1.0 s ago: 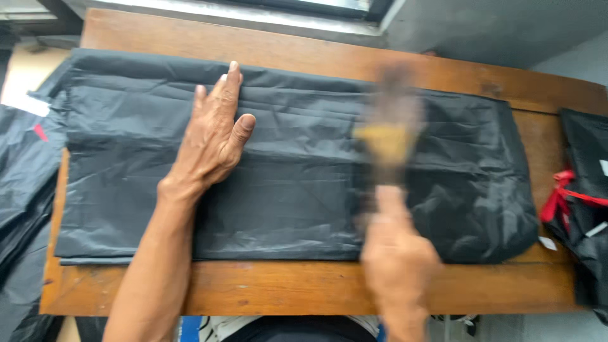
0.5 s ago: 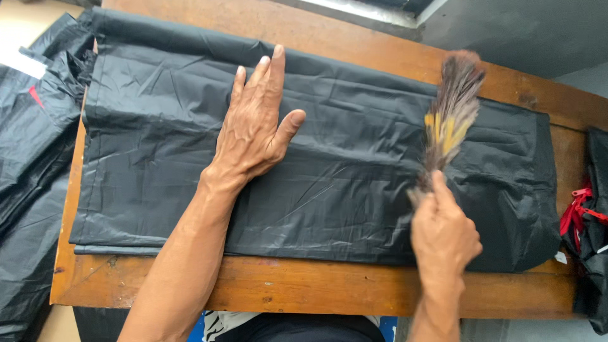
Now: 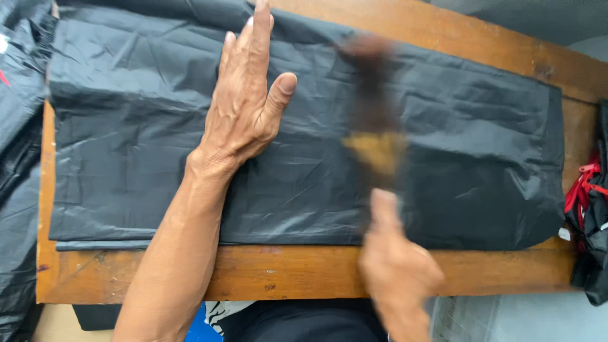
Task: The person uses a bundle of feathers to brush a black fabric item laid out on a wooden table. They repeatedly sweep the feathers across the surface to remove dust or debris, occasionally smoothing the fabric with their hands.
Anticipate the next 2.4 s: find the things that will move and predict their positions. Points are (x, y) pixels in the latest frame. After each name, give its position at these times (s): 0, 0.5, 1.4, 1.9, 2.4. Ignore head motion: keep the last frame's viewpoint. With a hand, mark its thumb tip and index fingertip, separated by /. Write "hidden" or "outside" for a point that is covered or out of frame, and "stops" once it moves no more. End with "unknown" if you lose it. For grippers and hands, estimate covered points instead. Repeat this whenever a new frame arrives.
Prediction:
brown and yellow feather bundle: (374, 143) (265, 141) (189, 84) (207, 160) (507, 202)
long folded black fabric: (304, 138) (304, 138) (401, 145) (395, 148) (395, 148)
left hand: (292, 83)/(262, 14) (269, 69)/(243, 2) (84, 10)/outside (158, 16)/outside (289, 79)/(275, 25)
right hand: (382, 228)/(386, 192) (269, 227)/(270, 184) (213, 192)/(205, 140) (223, 262)/(220, 213) (463, 271)/(483, 243)

